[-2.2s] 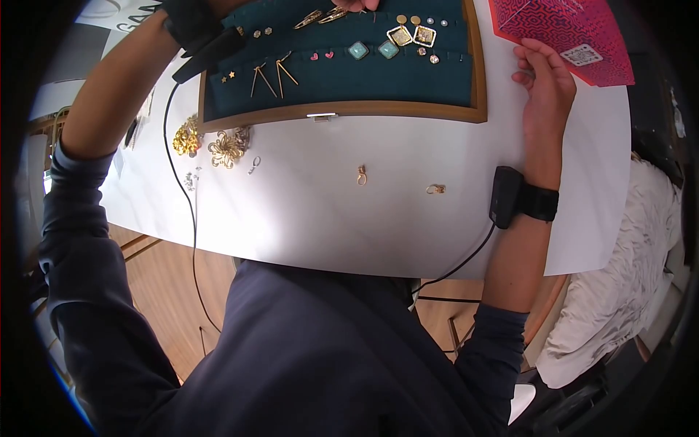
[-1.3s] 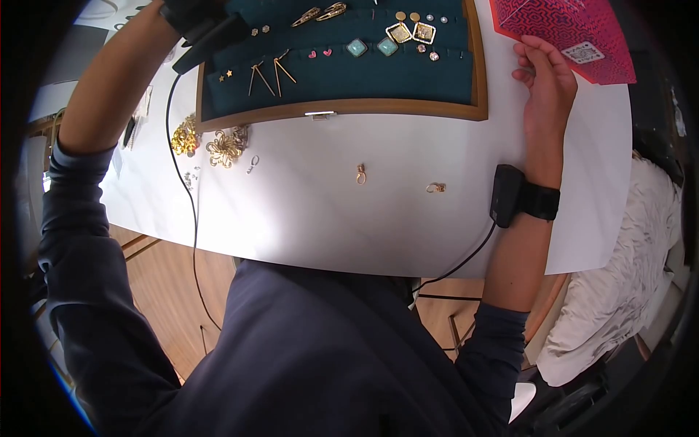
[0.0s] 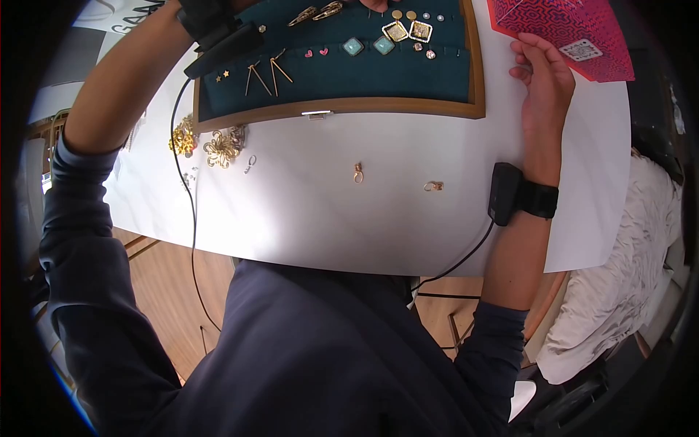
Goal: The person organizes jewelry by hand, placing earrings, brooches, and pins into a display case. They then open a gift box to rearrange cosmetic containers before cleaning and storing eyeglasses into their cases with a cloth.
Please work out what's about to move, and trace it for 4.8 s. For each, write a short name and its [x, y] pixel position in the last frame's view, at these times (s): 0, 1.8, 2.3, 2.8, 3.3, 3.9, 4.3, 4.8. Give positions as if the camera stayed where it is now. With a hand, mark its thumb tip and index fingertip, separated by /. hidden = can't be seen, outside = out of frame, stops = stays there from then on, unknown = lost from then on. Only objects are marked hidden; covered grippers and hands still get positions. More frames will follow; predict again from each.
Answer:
long gold loop earring: [301, 16] [301, 16] [301, 16] [301, 16] [300, 16] [289, 17] [282, 18] [277, 20]

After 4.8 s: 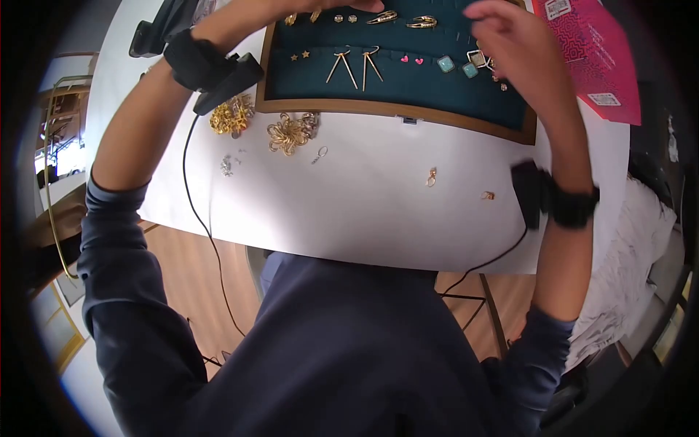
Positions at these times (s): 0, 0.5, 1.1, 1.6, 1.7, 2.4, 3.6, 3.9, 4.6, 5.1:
small gold clasp earring: [431, 176] [431, 176] [431, 176] [431, 176] [431, 176] [431, 176] hidden hidden [447, 174] [450, 165]
left hand: [375, 7]/[366, 3] [381, 12]/[371, 9] [378, 9]/[369, 9] [376, 12]/[370, 12] [376, 12]/[368, 11] [377, 4]/outside [431, 189]/[443, 173] [428, 180]/[440, 175] [447, 187]/[462, 175] [440, 178]/[458, 163]
right hand: [484, 27]/[477, 23] [425, 10]/[434, 23] [423, 7]/[432, 16] outside/[419, 1] [413, 0]/[414, 5] outside [497, 206]/[501, 201] [501, 210]/[505, 198] [461, 193]/[463, 171] [465, 173]/[455, 166]

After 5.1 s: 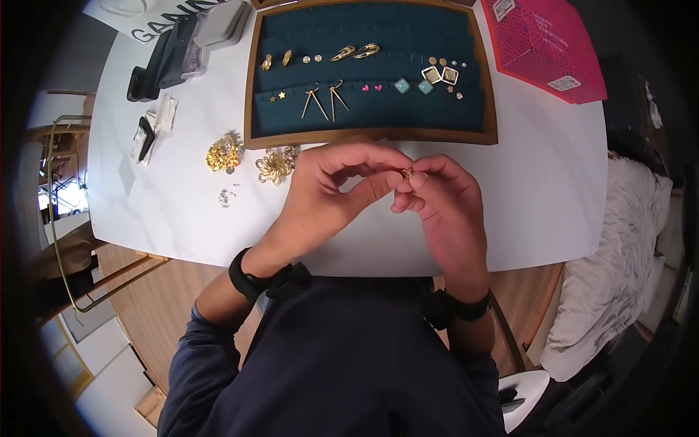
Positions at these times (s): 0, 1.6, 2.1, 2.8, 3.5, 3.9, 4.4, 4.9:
small gold clasp earring: [406, 173] [389, 46] [391, 48] [391, 48] [388, 51] [390, 54] stops
left hand: [393, 184]/[405, 168] [390, 39]/[390, 43] [388, 38]/[391, 41] [384, 41]/[384, 46] [380, 44]/[383, 50] [389, 53]/[392, 53] [387, 47]/[391, 52] [377, 53]/[389, 59]

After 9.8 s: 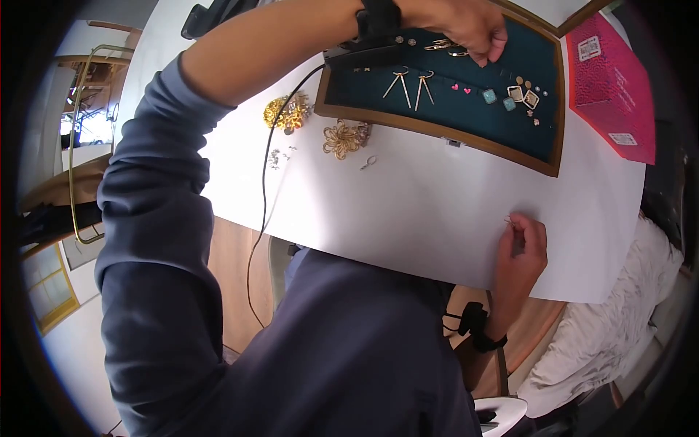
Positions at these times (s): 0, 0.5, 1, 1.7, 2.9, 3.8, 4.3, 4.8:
small gold clasp earring: [509, 220] [510, 222] [549, 194] [514, 42] [488, 63] [494, 67] stops
left hand: [479, 62]/[485, 59] [488, 54]/[494, 59] [476, 51]/[485, 52] [506, 41]/[517, 44] [484, 44]/[486, 43] [491, 56]/[494, 60] [494, 63]/[497, 57] outside
right hand: [513, 229]/[515, 218] [514, 232]/[517, 218] [555, 198]/[546, 186] [517, 46]/[515, 37] [516, 76]/[506, 56] [517, 100]/[500, 78] [553, 111]/[544, 94] [424, 183]/[419, 172]

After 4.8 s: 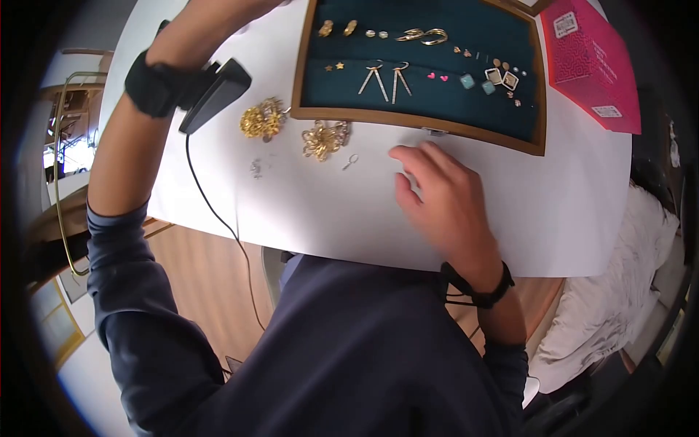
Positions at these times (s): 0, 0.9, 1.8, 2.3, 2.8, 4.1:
silver rhinestone hoop earring: [351, 162] [492, 157] [557, 143] [571, 144] [569, 139] [531, 75]
left hand: outside [499, 189]/[508, 159] [566, 150]/[572, 147] [572, 145]/[580, 143] [561, 131]/[573, 134] [527, 57]/[523, 55]
right hand: [408, 176]/[401, 165] [529, 159]/[517, 157] [573, 161]/[577, 149] [576, 151]/[596, 147] [571, 145]/[593, 138] [547, 100]/[543, 81]

